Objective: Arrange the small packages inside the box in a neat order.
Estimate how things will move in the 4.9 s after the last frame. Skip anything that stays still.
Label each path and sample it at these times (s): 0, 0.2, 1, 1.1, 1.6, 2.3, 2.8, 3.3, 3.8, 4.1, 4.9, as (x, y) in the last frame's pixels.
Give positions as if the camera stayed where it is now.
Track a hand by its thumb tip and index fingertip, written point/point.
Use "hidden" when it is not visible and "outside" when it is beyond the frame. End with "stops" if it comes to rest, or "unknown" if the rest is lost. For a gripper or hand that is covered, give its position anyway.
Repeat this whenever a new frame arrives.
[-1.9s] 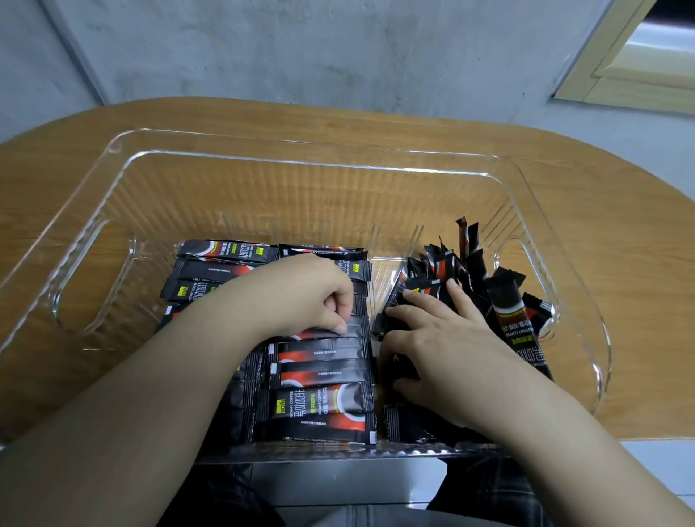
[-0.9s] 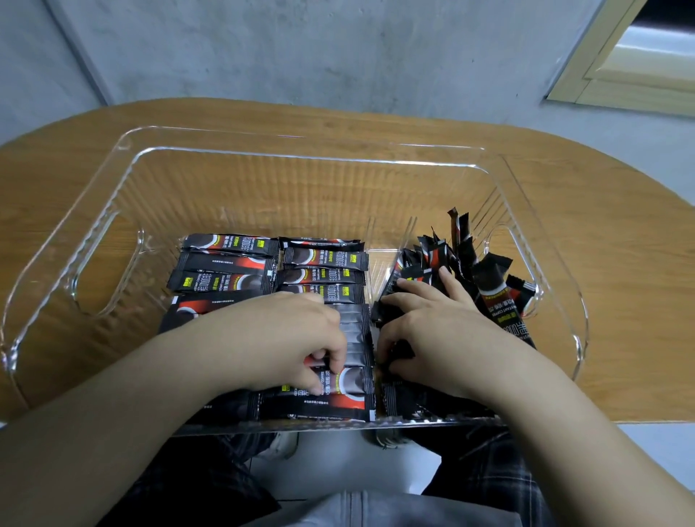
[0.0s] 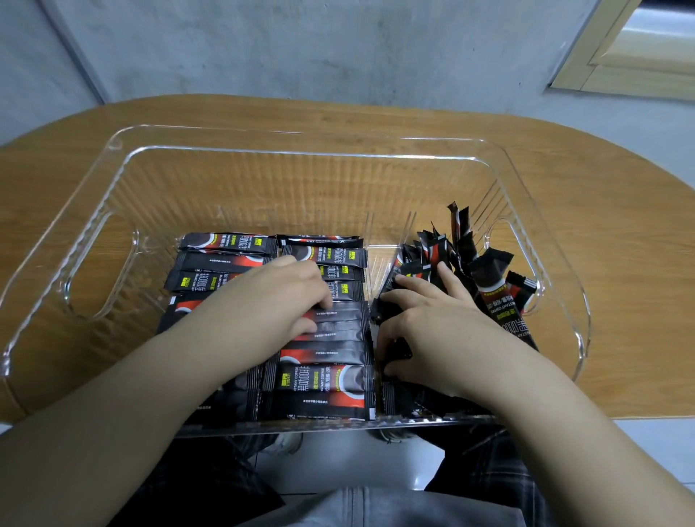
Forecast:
black and red coffee sachet: (454, 221) (454, 221) (454, 221) (454, 221) (454, 221) (460, 225) (454, 213) (331, 270) (343, 267) (358, 263) (358, 263)
black and red coffee sachet: (465, 225) (465, 225) (465, 225) (465, 225) (465, 225) (465, 225) (465, 225) (465, 225) (465, 225) (458, 229) (329, 282)
left hand: (330, 321)/(341, 300) (327, 314)/(341, 297) (325, 298)/(330, 276) (332, 291)/(337, 270) (343, 289)/(353, 264) (446, 231)/(472, 215) (406, 196)/(421, 200) (311, 256)/(310, 254) (333, 277)/(331, 262) (438, 225)/(457, 211) (303, 271)/(302, 285)
right hand: (370, 362)/(363, 342) (371, 362)/(364, 334) (372, 360)/(363, 317) (371, 360)/(362, 318) (372, 358)/(364, 315) (374, 354)/(365, 307) (375, 348)/(366, 302) (373, 350)/(364, 302) (373, 352)/(365, 302) (374, 348)/(367, 302) (371, 352)/(363, 301)

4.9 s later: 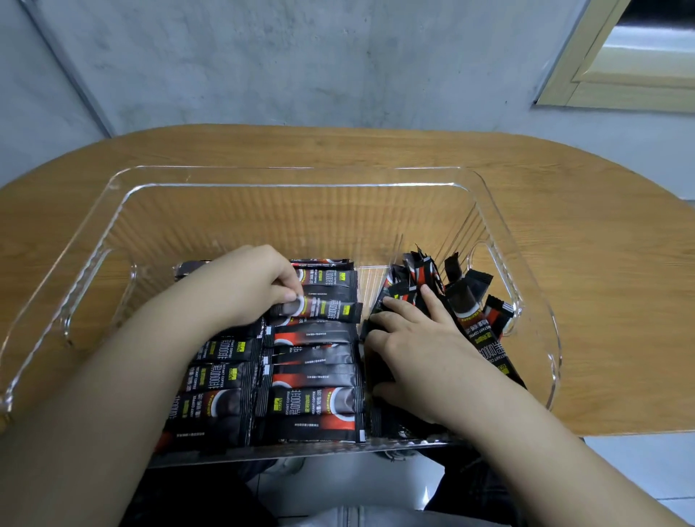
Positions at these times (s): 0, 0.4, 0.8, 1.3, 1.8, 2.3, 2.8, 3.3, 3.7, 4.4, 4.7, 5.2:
black and red coffee sachet: (315, 310) (326, 312) (317, 314) (329, 312) (315, 313) stops
black and red coffee sachet: hidden hidden hidden hidden hidden (430, 271) (366, 270) (317, 334) (328, 333) stops
black and red coffee sachet: hidden hidden hidden hidden hidden hidden hidden hidden hidden (423, 272) (418, 265) (319, 335)
left hand: (295, 296)/(293, 310) (334, 319)/(333, 305) (321, 301)/(318, 306) (324, 319)/(315, 309) (333, 296)/(328, 289) (424, 269)/(435, 264) (335, 247)/(337, 254) (318, 326)/(317, 308) (317, 334)/(330, 321) (418, 263)/(424, 259) (398, 240)/(400, 245) (293, 322)/(290, 327)

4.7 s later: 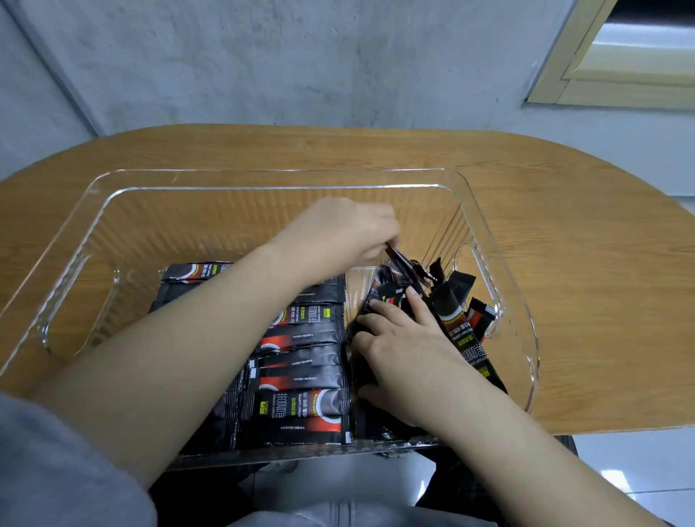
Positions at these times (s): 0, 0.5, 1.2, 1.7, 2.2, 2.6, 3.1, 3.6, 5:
black and red coffee sachet: (404, 266) (302, 339) (296, 373) (298, 375) (304, 379) stops
left hand: (384, 241)/(386, 246) (279, 325)/(276, 330) (280, 347)/(278, 361) (294, 343)/(297, 339) (309, 373)/(302, 363) (305, 366)/(309, 351) (310, 378)/(313, 351) (303, 374)/(311, 357) (305, 421)/(301, 405)
right hand: (349, 369)/(344, 324) (345, 366)/(339, 319) (345, 378)/(341, 324) (344, 379)/(334, 329) (345, 377)/(333, 333) (344, 376)/(332, 334) (344, 376)/(330, 335) (343, 377)/(336, 343) (343, 380)/(336, 354)

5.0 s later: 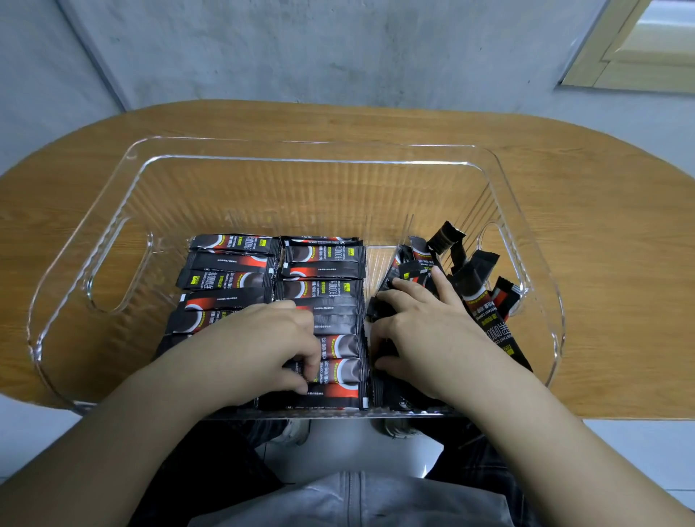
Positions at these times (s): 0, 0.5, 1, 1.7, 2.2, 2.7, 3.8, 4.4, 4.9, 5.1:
black and red coffee sachet: (482, 309) (482, 309) (481, 309) (306, 379) (321, 393) stops
black and red coffee sachet: (503, 297) (503, 297) (503, 297) (503, 297) (503, 297) (503, 297) (310, 295) (314, 368) (322, 371) (325, 371)
left hand: (323, 387)/(321, 373) (384, 281)/(389, 278) (467, 266)/(468, 264) (273, 353)/(277, 363) (302, 393)/(301, 380) (396, 298)/(401, 290) (272, 265)/(288, 263) (289, 356)/(283, 348) (312, 371)/(316, 364) (317, 366)/(322, 361)
right hand: (361, 352)/(355, 327) (364, 342)/(357, 318) (370, 339)/(363, 315) (360, 347)/(352, 315) (361, 348)/(356, 318) (363, 345)/(362, 306) (378, 398)/(384, 348) (377, 383)/(385, 339) (376, 381)/(385, 339) (378, 387)/(385, 345)

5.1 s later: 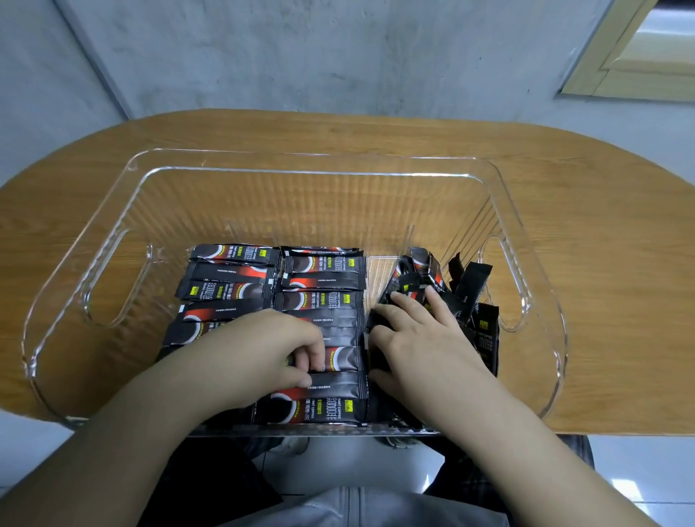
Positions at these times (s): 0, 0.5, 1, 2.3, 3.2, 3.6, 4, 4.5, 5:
black and red coffee sachet: (470, 286) (470, 286) (477, 287) (324, 251) (315, 277) (329, 282) (335, 282) (337, 269) (339, 259)
left hand: (315, 379)/(320, 375) (459, 251)/(467, 242) (472, 279)/(480, 269) (292, 239)/(292, 242) (278, 269)/(260, 303) (328, 278)/(317, 255) (335, 269)/(343, 263) (330, 267)/(325, 270) (330, 255)/(334, 245)
right hand: (377, 400)/(384, 357) (379, 398)/(385, 361) (371, 386)/(378, 351) (370, 374)/(380, 343) (368, 364)/(381, 346) (369, 377)/(381, 343) stops

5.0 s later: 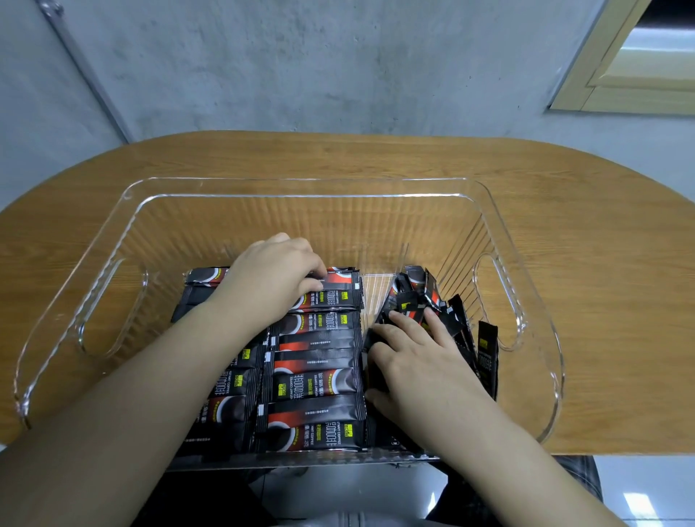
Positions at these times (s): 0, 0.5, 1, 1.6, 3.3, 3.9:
black and red coffee sachet: (417, 280) (417, 280) (417, 280) (339, 273) hidden hidden
black and red coffee sachet: hidden hidden hidden (420, 283) (419, 293) (405, 254)
left hand: (326, 276)/(329, 265) (336, 304)/(336, 290) (412, 279)/(440, 261) (354, 260)/(365, 264) (412, 284)/(424, 285) (371, 232)/(393, 233)

